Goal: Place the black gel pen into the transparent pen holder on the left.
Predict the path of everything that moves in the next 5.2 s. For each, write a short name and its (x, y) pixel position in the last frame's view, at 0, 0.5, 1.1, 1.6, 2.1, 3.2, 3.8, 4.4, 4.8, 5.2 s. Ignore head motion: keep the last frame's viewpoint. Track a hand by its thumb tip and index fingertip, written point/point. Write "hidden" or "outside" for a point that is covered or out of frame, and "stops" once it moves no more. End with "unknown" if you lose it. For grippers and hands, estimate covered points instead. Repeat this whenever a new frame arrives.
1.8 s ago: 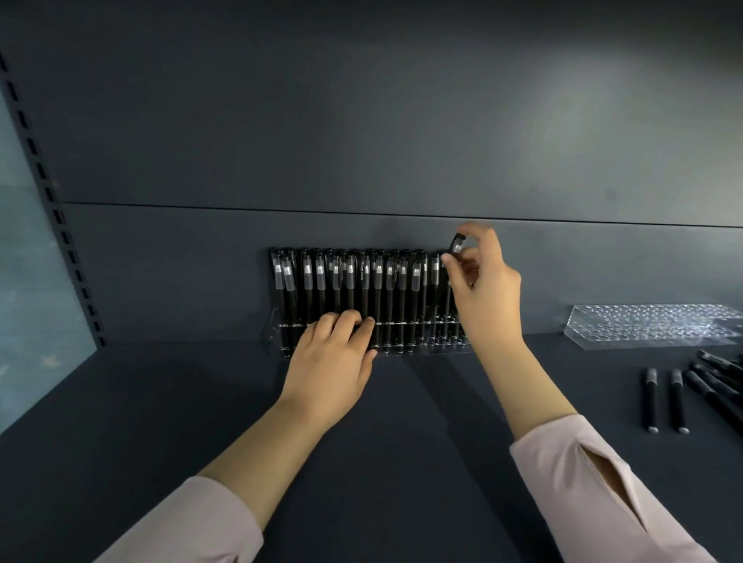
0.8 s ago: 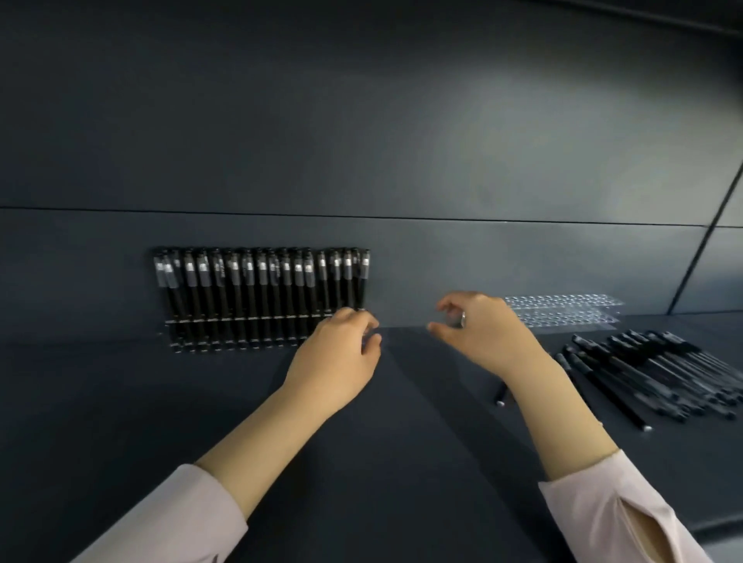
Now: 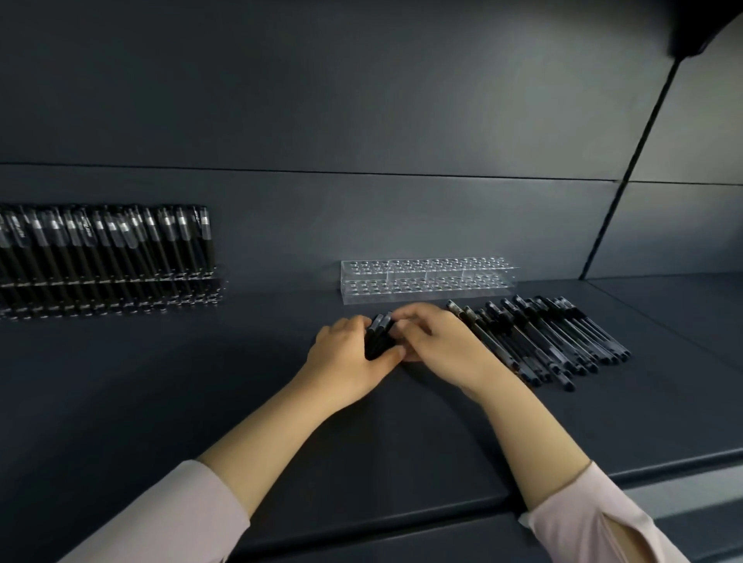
small bunch of black gel pens: (378, 333) (387, 331) (345, 315) (129, 242) (70, 253) (51, 252) (64, 263) stops
black gel pen: hidden hidden hidden (212, 229) (150, 231) (144, 248) hidden hidden hidden hidden
black gel pen: hidden hidden hidden hidden hidden hidden (90, 246) (194, 225) (164, 226) (156, 238)
left hand: (401, 347)/(372, 321) (389, 346)/(357, 334) (343, 324)/(339, 347) (141, 261)/(156, 274) (69, 274)/(92, 281) (56, 264)/(83, 286) (80, 267)/(84, 304) (69, 269)/(89, 296) stops
right hand: (402, 322)/(392, 319) (449, 299)/(433, 298) (389, 305)/(386, 301) (256, 202)/(263, 191) (164, 209)/(160, 181) (149, 232)/(150, 190) (87, 228)/(110, 216) (217, 204)/(219, 186) (180, 214)/(174, 192) (170, 219)/(157, 196)

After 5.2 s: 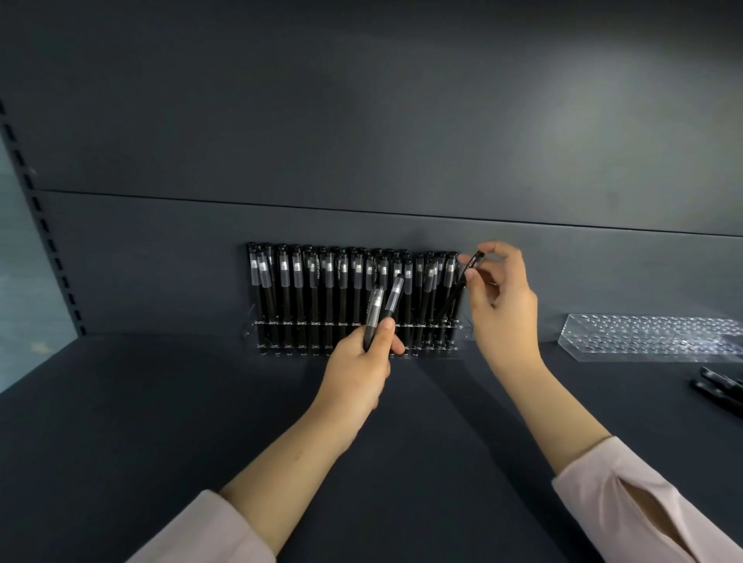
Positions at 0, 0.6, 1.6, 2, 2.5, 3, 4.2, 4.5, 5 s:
small bunch of black gel pens: (381, 316) (385, 318) (395, 326) hidden hidden hidden hidden hidden hidden
black gel pen: (460, 290) (433, 302) hidden hidden hidden hidden hidden hidden hidden
black gel pen: hidden hidden (423, 310) (504, 281) (476, 288) (452, 301) stops
black gel pen: hidden hidden hidden (369, 313) (376, 323) (381, 318) (507, 272) (495, 281) (472, 293)
left hand: (387, 318)/(400, 349) (390, 320)/(403, 353) (410, 320)/(424, 360) (374, 301)/(381, 355) (372, 345)/(372, 355) (373, 341)/(378, 349) (418, 343)/(425, 326) (430, 344)/(422, 308) (425, 342)/(417, 295)
right hand: (474, 272)/(477, 250) (431, 289)/(430, 257) (426, 298)/(430, 281) (544, 255)/(563, 252) (494, 259)/(504, 252) (458, 283)/(458, 259) (539, 247)/(561, 234) (516, 260)/(534, 239) (486, 270)/(496, 241)

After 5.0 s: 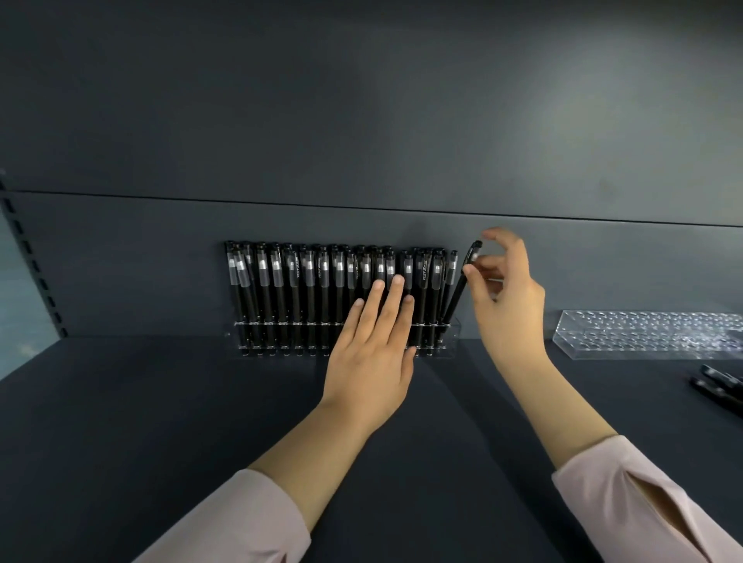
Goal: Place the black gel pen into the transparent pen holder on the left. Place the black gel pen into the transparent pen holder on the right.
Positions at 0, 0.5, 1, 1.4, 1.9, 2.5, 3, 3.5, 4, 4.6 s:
black gel pen: (459, 290) (446, 299) stops
bunch of clear-barrel gel pens: hidden hidden hidden hidden outside outside outside outside outside (632, 346)
left hand: (409, 341)/(401, 293) (409, 340)/(397, 286) (394, 336)/(394, 288) (532, 357)/(515, 309) outside outside/(715, 383) outside/(693, 364) outside outside (644, 316)/(629, 317)
right hand: (471, 266)/(480, 235) (443, 294)/(450, 252) (455, 298)/(464, 268) (647, 382)/(656, 333) outside outside outside outside outside outside

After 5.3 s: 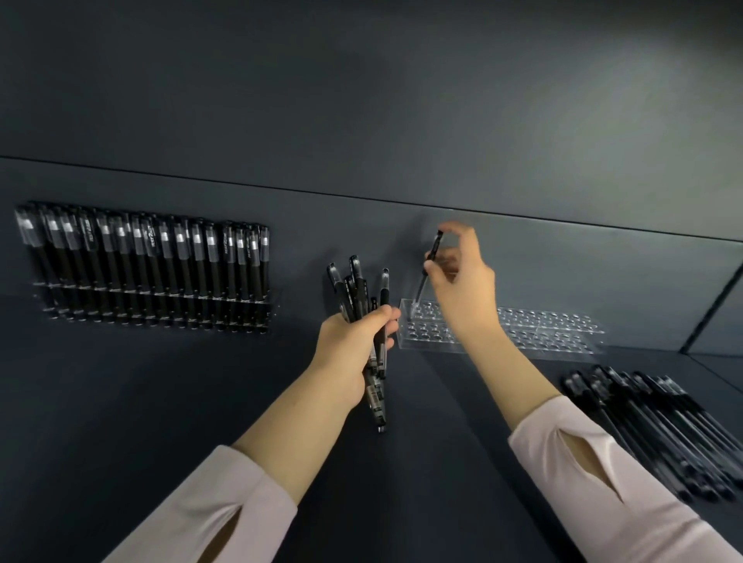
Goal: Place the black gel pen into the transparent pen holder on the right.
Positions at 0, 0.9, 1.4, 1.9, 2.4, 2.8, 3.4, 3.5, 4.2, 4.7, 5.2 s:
bunch of clear-barrel gel pens: (368, 337) (375, 340) (368, 343) (372, 341) (377, 341) (378, 339) (375, 338) (373, 338) (382, 337) (384, 335) (389, 338)
clear-barrel black gel pen: hidden (451, 282) (478, 261) (440, 273) (436, 274) (443, 273) stops
clear-barrel black gel pen: hidden hidden hidden hidden hidden hidden (458, 290) (493, 270) (464, 265) stops
left hand: (389, 309)/(394, 311) (399, 307)/(398, 310) (380, 313)/(384, 310) (387, 306)/(389, 307) (391, 313)/(400, 310) (397, 311)/(406, 308) (398, 305)/(398, 307) (396, 303)/(394, 306) (400, 312)/(402, 313) (406, 312)/(409, 308) (412, 310)/(416, 310)
right hand: (432, 261)/(439, 227) (456, 257)/(474, 243) (473, 249)/(495, 234) (441, 261)/(445, 233) (431, 276)/(443, 232) (444, 273)/(443, 244) (473, 261)/(477, 252) (516, 247)/(521, 239) (460, 261)/(461, 227) (469, 265)/(463, 237) (422, 281)/(433, 269)

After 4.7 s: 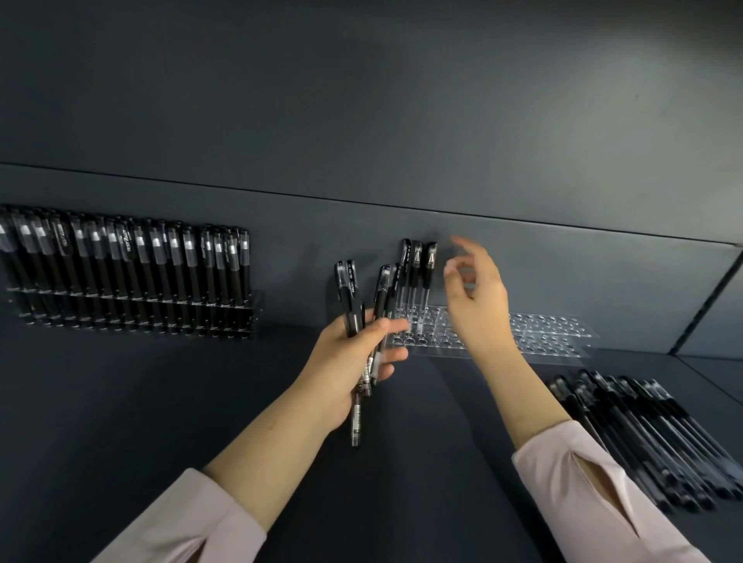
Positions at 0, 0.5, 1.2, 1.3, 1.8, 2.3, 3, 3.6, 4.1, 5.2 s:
bunch of clear-barrel gel pens: (363, 342) (368, 345) (358, 349) (358, 348) (362, 349) (368, 345) (365, 351) (363, 338) (369, 335) (365, 327)
clear-barrel black gel pen: hidden (398, 314) (465, 270) (465, 268) (446, 282) stops
clear-barrel black gel pen: hidden hidden hidden hidden hidden hidden (468, 278) (472, 273) (451, 280) (453, 288)
left hand: (387, 318)/(390, 314) (393, 316)/(397, 316) (383, 320)/(384, 323) (384, 320)/(385, 323) (389, 321)/(388, 325) (397, 321)/(400, 320) (386, 323)/(406, 326) (380, 315)/(384, 323) (390, 312)/(401, 313) (391, 312)/(404, 312)
right hand: (452, 269)/(446, 240) (404, 286)/(416, 274) (479, 256)/(495, 230) (477, 254)/(491, 228) (454, 270)/(456, 240) (443, 268)/(440, 249) (495, 258)/(517, 236) (484, 257)/(492, 231) (455, 281)/(460, 241) (455, 263)/(453, 262)

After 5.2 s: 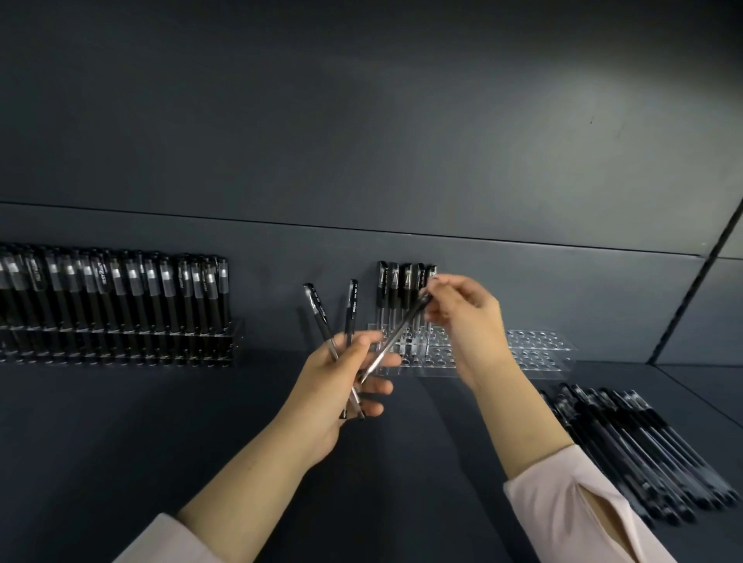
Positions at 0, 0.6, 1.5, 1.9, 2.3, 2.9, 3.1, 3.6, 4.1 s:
bunch of clear-barrel gel pens: (344, 352) (346, 343) (358, 328) hidden hidden hidden hidden hidden hidden
clear-barrel black gel pen: (397, 333) (470, 295) (457, 306) stops
clear-barrel black gel pen: hidden hidden hidden (388, 316) (500, 289) (483, 293) (478, 298) (459, 307) (466, 299)
clear-barrel black gel pen: hidden hidden hidden (352, 331) (359, 339) (372, 332) (374, 332) (375, 332) (383, 325)
left hand: (369, 335)/(383, 334) (356, 335)/(366, 335) (365, 330)/(377, 342) (379, 332)/(380, 343) (354, 352)/(368, 359) (362, 350)/(380, 351) (365, 354)/(381, 354) (370, 356)/(372, 357) (375, 344)/(384, 348)
right hand: (431, 284)/(429, 283) (490, 269)/(498, 256) (445, 281)/(440, 259) (385, 295)/(387, 283) (527, 270)/(546, 257) (491, 272)/(499, 253) (485, 275)/(490, 258) (454, 299)/(462, 264) (402, 298)/(402, 294)

